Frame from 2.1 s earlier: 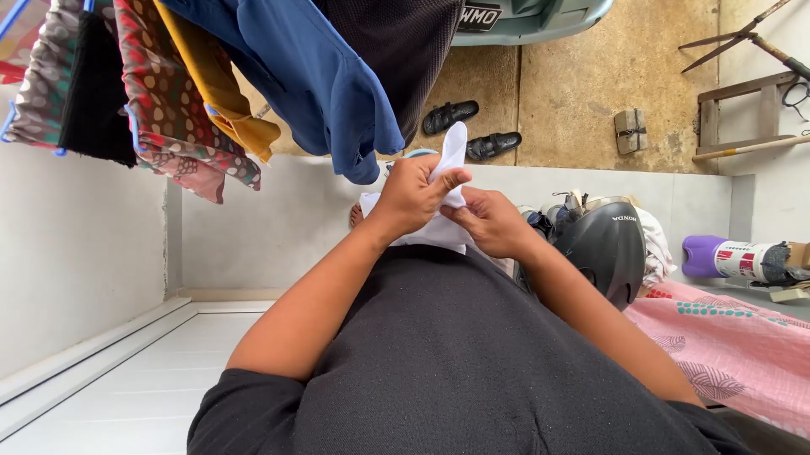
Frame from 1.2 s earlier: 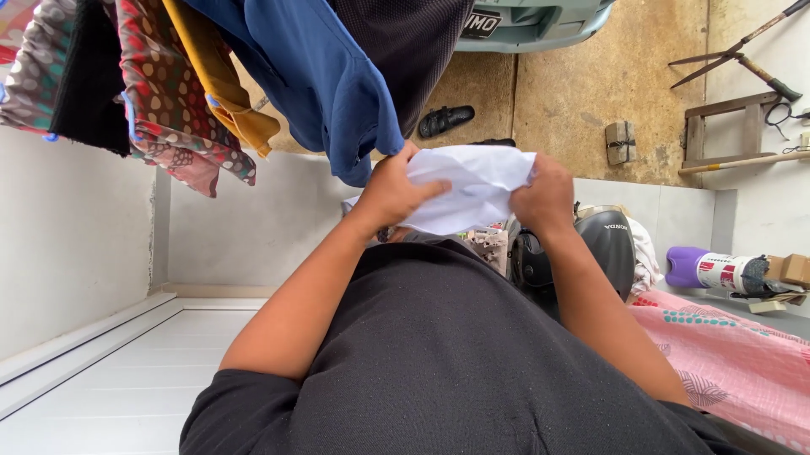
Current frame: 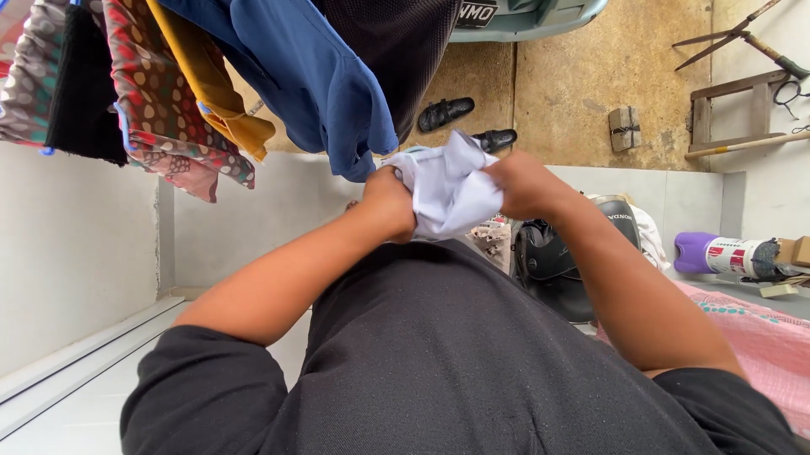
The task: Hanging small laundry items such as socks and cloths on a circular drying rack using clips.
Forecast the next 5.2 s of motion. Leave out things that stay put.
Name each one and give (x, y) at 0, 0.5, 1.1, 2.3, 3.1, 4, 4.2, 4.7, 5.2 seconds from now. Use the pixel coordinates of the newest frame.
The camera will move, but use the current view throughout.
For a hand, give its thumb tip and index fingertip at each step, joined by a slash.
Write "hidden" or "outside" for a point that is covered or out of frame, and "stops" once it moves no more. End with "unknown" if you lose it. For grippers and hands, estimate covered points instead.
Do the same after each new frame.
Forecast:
small white shirt with grey trim: (449, 187) (447, 179) (445, 162) (487, 179) (469, 170) (535, 148) (524, 154) (615, 198) (580, 169)
left hand: (449, 194)/(430, 194) (402, 159)/(401, 166) (450, 131)/(457, 144) (489, 156)/(492, 177) (494, 147)/(502, 146) (526, 149)/(525, 135) (507, 184)/(466, 172) (534, 171)/(556, 148) (476, 108)/(488, 104)
right hand: (494, 197)/(486, 192) (489, 219)/(493, 208) (556, 114)/(551, 120) (528, 160)/(535, 157) (516, 180)/(506, 162) (601, 153)/(599, 145) (606, 143)/(601, 138) (676, 145)/(657, 140) (665, 169)/(665, 158)

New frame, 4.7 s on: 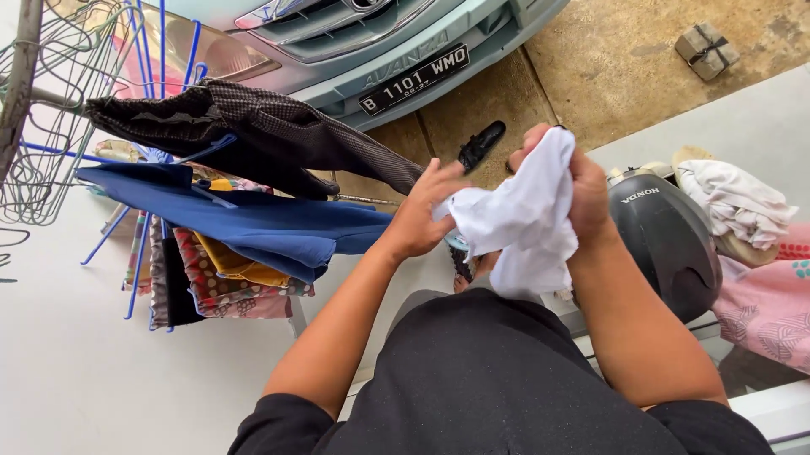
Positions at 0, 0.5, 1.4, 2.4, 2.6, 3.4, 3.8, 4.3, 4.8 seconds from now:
small white shirt with grey trim: (525, 215) (516, 187) (457, 225) (460, 223) (459, 220) (466, 213) (458, 215) (431, 206) (451, 223)
left hand: (462, 213)/(472, 184) (395, 184)/(403, 176) (430, 189)/(420, 183) (436, 204)/(435, 202) (450, 204)/(439, 208) (450, 208)/(447, 200) (457, 212)/(448, 208) (400, 194)/(398, 199) (415, 190)/(415, 188)
right hand: (558, 139)/(535, 145) (618, 141)/(607, 132) (467, 190)/(454, 186) (455, 220)/(463, 215) (462, 211)/(474, 207) (483, 197)/(491, 199) (473, 197)/(485, 206) (447, 215)/(455, 226) (468, 200)/(477, 203)

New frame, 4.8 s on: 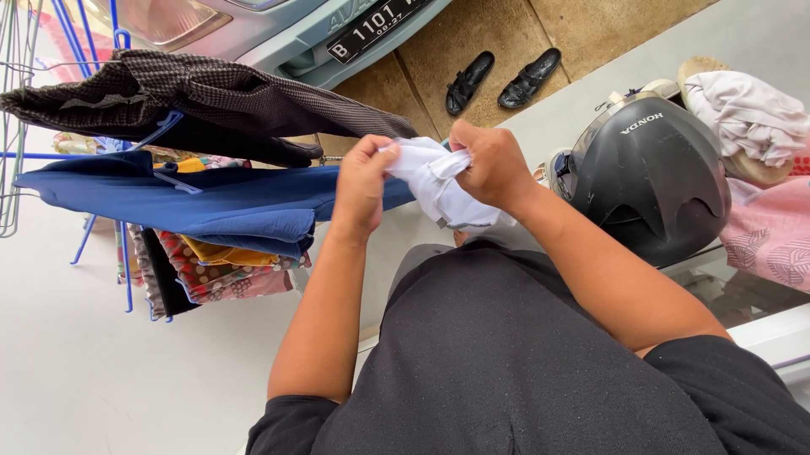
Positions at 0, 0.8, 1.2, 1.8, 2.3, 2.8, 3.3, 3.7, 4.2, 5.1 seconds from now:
small white shirt with grey trim: (437, 181) (411, 135) (469, 158) (439, 127) (471, 187) (448, 170) (448, 182) (454, 209) (423, 162) (413, 143)
left hand: (394, 148)/(394, 146) (263, 122)/(254, 120) (455, 182)/(454, 158) (414, 153)/(416, 148) (432, 174)/(428, 172) (424, 181)/(423, 182) (404, 204)/(403, 193) (427, 174)/(441, 164) (391, 173)/(400, 160) (375, 165)/(334, 162)
right hand: (452, 154)/(461, 156) (501, 98)/(492, 95) (470, 111)/(451, 107) (484, 138)/(494, 97) (445, 177)/(438, 169) (454, 182)/(453, 177) (468, 175)/(463, 175) (451, 183)/(447, 186) (448, 155)/(460, 147) (460, 108)/(465, 104)

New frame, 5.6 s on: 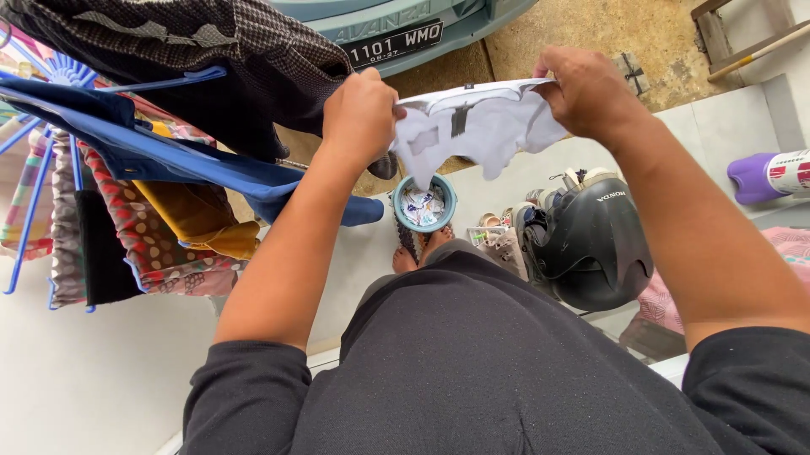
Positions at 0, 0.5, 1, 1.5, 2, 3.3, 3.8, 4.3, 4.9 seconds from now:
small white shirt with grey trim: (475, 126) (470, 104) (495, 208) (488, 217) (455, 220) (176, 376) (61, 428) (49, 406) (67, 350)
left hand: (399, 107)/(386, 124) (412, 147)/(406, 145) (401, 212)/(403, 214) (426, 178)/(431, 199) (391, 237)/(397, 233) (101, 451)/(113, 438) outside outside (12, 441)/(24, 435)
right hand: (542, 84)/(546, 85) (566, 156)/(547, 149) (568, 164)/(577, 167) (552, 169)/(522, 165) (505, 189)/(507, 188) (226, 318)/(224, 324) (60, 346)/(59, 348) (11, 336)/(17, 336) (69, 260)/(75, 257)

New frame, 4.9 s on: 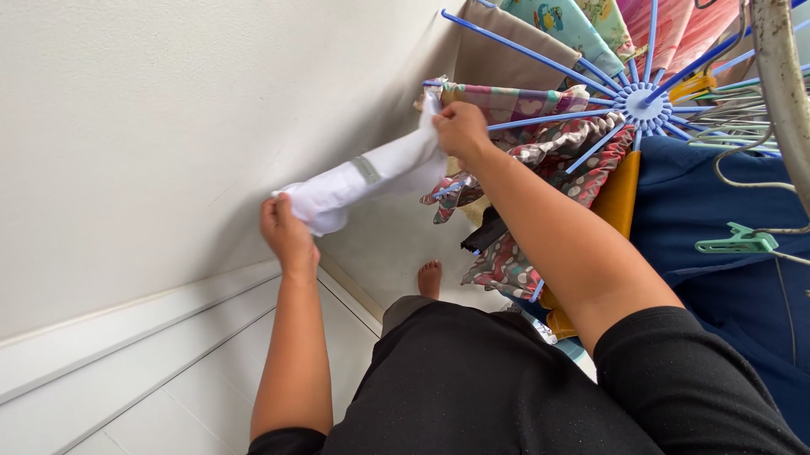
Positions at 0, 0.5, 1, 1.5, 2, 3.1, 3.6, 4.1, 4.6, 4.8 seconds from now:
small white shirt with grey trim: (367, 174) (482, 130) (503, 116) (494, 118) (491, 116) (498, 130) (501, 124) (508, 122) (514, 109) (507, 115)
left hand: (284, 194)/(291, 198) (401, 136)/(403, 141) (423, 133)/(424, 140) (431, 142)/(433, 144) (430, 136)/(424, 145) (430, 145)/(425, 144) (427, 139)/(422, 134) (437, 140)/(424, 127) (430, 129)/(419, 121) (505, 134)/(513, 137)
right hand: (434, 118)/(437, 119) (575, 100)/(570, 101) (587, 105)/(580, 104) (574, 107)/(568, 106) (562, 119)/(557, 106) (575, 106)/(564, 109) (578, 111)/(573, 105) (590, 95)/(597, 94) (581, 107)/(591, 105) (581, 112)/(589, 114)

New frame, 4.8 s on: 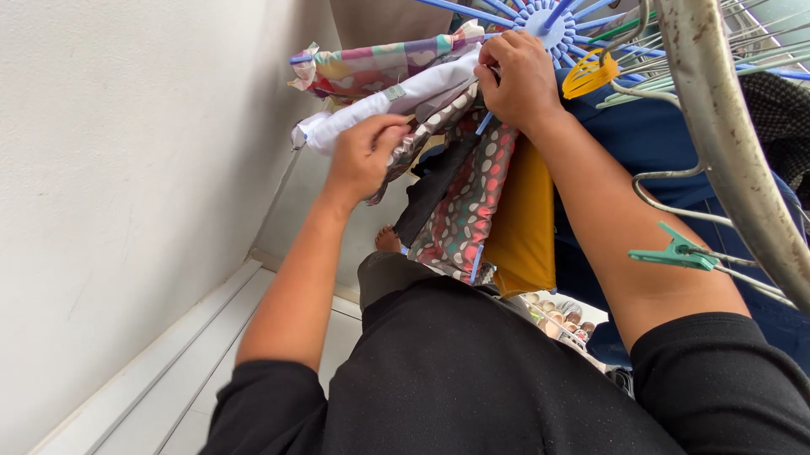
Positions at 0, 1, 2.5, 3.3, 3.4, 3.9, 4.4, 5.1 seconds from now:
small white shirt with grey trim: (386, 104) (392, 102) (384, 103) (416, 121) (416, 121) (416, 121) hidden hidden
left hand: (392, 127)/(404, 123) (450, 86)/(453, 98) (333, 130)/(342, 138) (304, 160)/(290, 146) (303, 167)/(296, 161) (415, 270)/(407, 267) (488, 298)/(482, 284) (497, 261)/(492, 253)
right hand: (476, 66)/(485, 65) (479, 84)/(501, 69) (457, 79)/(458, 81) (481, 262)/(477, 256) (489, 305)/(479, 297) (516, 316)/(509, 313) (528, 311)/(519, 314) (499, 239)/(493, 245)

